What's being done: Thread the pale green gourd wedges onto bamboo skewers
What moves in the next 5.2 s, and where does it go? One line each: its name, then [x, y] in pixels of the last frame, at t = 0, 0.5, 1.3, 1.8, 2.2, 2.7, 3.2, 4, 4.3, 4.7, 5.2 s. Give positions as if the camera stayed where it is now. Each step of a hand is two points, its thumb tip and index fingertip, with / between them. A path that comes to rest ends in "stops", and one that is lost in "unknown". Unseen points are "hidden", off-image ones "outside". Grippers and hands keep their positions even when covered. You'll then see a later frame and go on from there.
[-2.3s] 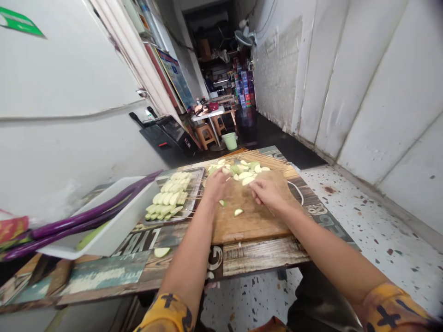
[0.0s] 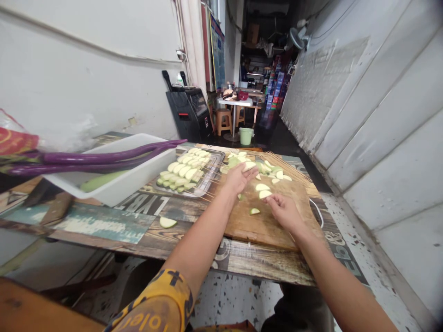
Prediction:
pale green gourd wedge: [249, 166] [248, 164] [252, 166] [252, 167] [253, 166] [253, 167] [256, 168] [261, 170] stops
left hand: [246, 163]/[247, 162] [244, 161]/[246, 161] [249, 164]/[248, 165] [249, 164]/[248, 165] [250, 164]/[248, 166] [249, 165]/[249, 166] [253, 166]/[252, 167] [258, 169]/[259, 170] [259, 170]/[260, 170] [260, 170]/[261, 171] [262, 171]/[263, 172]

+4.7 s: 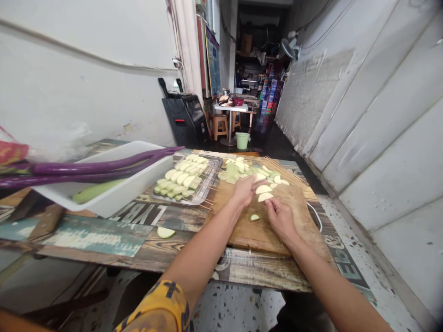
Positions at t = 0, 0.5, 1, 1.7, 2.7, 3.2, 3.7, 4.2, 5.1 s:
bamboo skewer with gourd wedges: [264, 193] [264, 192] [282, 181] [281, 182] [259, 193] stops
pale green gourd wedge: [260, 177] [261, 178] [281, 169] [280, 173] [252, 183] stops
left hand: [259, 176]/[259, 177] [260, 177]/[261, 177] [244, 168]/[240, 161] [247, 179]/[248, 182] [239, 169]/[238, 168] [237, 167]/[236, 167] [238, 167]/[239, 166] [240, 167]/[240, 167] [243, 164]/[245, 167]
right hand: [267, 201]/[264, 207] [268, 201]/[264, 207] [283, 191]/[276, 193] [282, 193]/[275, 198] [264, 207]/[261, 210] [265, 207]/[263, 212] [266, 206]/[263, 210] [266, 206]/[263, 210] [263, 204]/[259, 209]

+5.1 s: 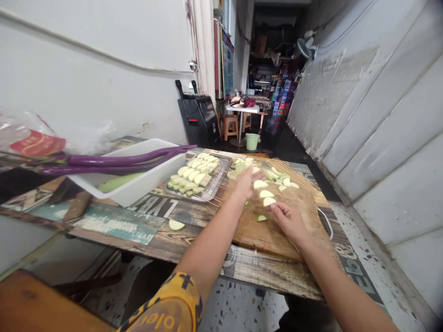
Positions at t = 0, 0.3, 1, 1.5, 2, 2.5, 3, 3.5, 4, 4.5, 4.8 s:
bamboo skewer with gourd wedges: [267, 194] [267, 194] [268, 192] [274, 189] [276, 186] [273, 188] [268, 191] stops
pale green gourd wedge: [260, 184] [260, 184] [263, 183] [269, 179] [269, 176] [267, 180] [262, 182] stops
pale green gourd wedge: [255, 171] [253, 172] [261, 175] [264, 171] [263, 169] [263, 172] [257, 169] [251, 166] stops
left hand: [252, 165]/[255, 167] [251, 168]/[252, 168] [262, 171]/[263, 173] [252, 164]/[265, 171] [257, 163]/[266, 163] [262, 167]/[267, 169] unknown
right hand: [271, 205]/[267, 209] [273, 207]/[270, 210] [273, 205]/[268, 208] [279, 199]/[275, 204] [286, 198]/[285, 204] [278, 202]/[273, 205] [275, 205]/[271, 204] [276, 209]/[271, 210] stops

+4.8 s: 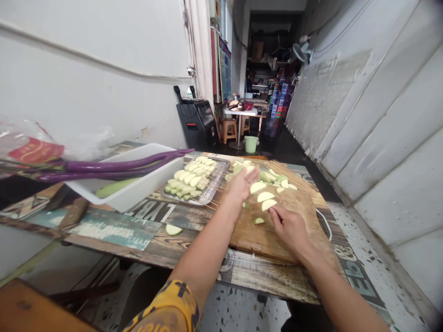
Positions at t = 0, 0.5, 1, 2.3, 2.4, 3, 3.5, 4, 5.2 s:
bamboo skewer with gourd wedges: [265, 196] [265, 196] [265, 196] [266, 195] [266, 196] [265, 196] [265, 196] [266, 194] [286, 187]
pale green gourd wedge: [258, 186] [258, 187] [258, 187] [260, 186] [260, 187] [260, 187] [260, 188] [262, 185] [285, 181]
pale green gourd wedge: [249, 170] [249, 169] [250, 170] [255, 173] [255, 174] [257, 175] [258, 177] [260, 178] [283, 176]
left hand: [247, 168]/[251, 167] [247, 168]/[251, 166] [247, 168]/[250, 167] [253, 171]/[257, 172] [254, 172]/[257, 173] [255, 174]/[257, 174] [256, 175]/[259, 176] [259, 175]/[263, 176] [269, 190]/[267, 184]
right hand: [271, 211]/[269, 216] [272, 211]/[270, 217] [272, 211]/[270, 217] [272, 211]/[269, 214] [272, 211]/[269, 215] [271, 212]/[269, 216] [270, 212]/[269, 217] [271, 210]/[269, 213] [290, 193]/[289, 197]

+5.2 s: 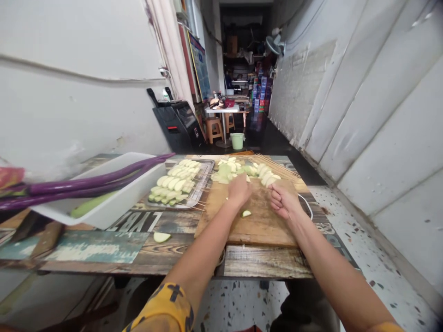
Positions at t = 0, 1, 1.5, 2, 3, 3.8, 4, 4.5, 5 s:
bamboo skewer with gourd wedges: [267, 177] [252, 186] [254, 187] [250, 186] [262, 177] [254, 179] [242, 187] stops
pale green gourd wedge: [265, 172] [249, 178] [251, 179] [245, 182] [260, 172] [251, 174] [238, 184] stops
pale green gourd wedge: [263, 168] [243, 172] [246, 172] [241, 173] [259, 166] [248, 167] [234, 178] stops
small gourd wedge: [246, 213] [246, 213] [246, 213] [246, 213] [247, 213] [227, 177] [224, 174] stops
left hand: [253, 182]/[251, 177] [249, 172]/[251, 173] [250, 174]/[254, 175] [239, 167]/[247, 170] [252, 207]/[250, 202] [225, 175]/[226, 173] [224, 172]/[224, 169] [221, 174]/[218, 169] [222, 174]/[225, 169]
right hand: [271, 182]/[271, 187] [258, 196]/[256, 198] [260, 197]/[257, 200] [257, 197]/[255, 199] [267, 190]/[266, 194] [261, 194]/[258, 198] [254, 203]/[252, 205] stops

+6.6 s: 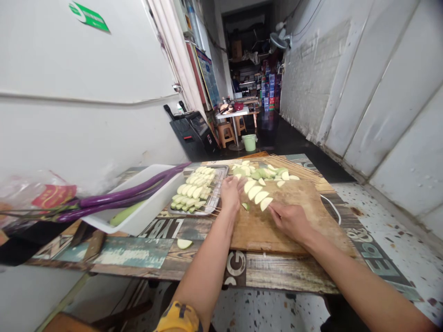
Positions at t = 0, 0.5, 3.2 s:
bamboo skewer with gourd wedges: [258, 194] [257, 194] [192, 192]
right hand: [271, 209]/[272, 213] [271, 209]/[273, 214] [198, 193]/[210, 192]

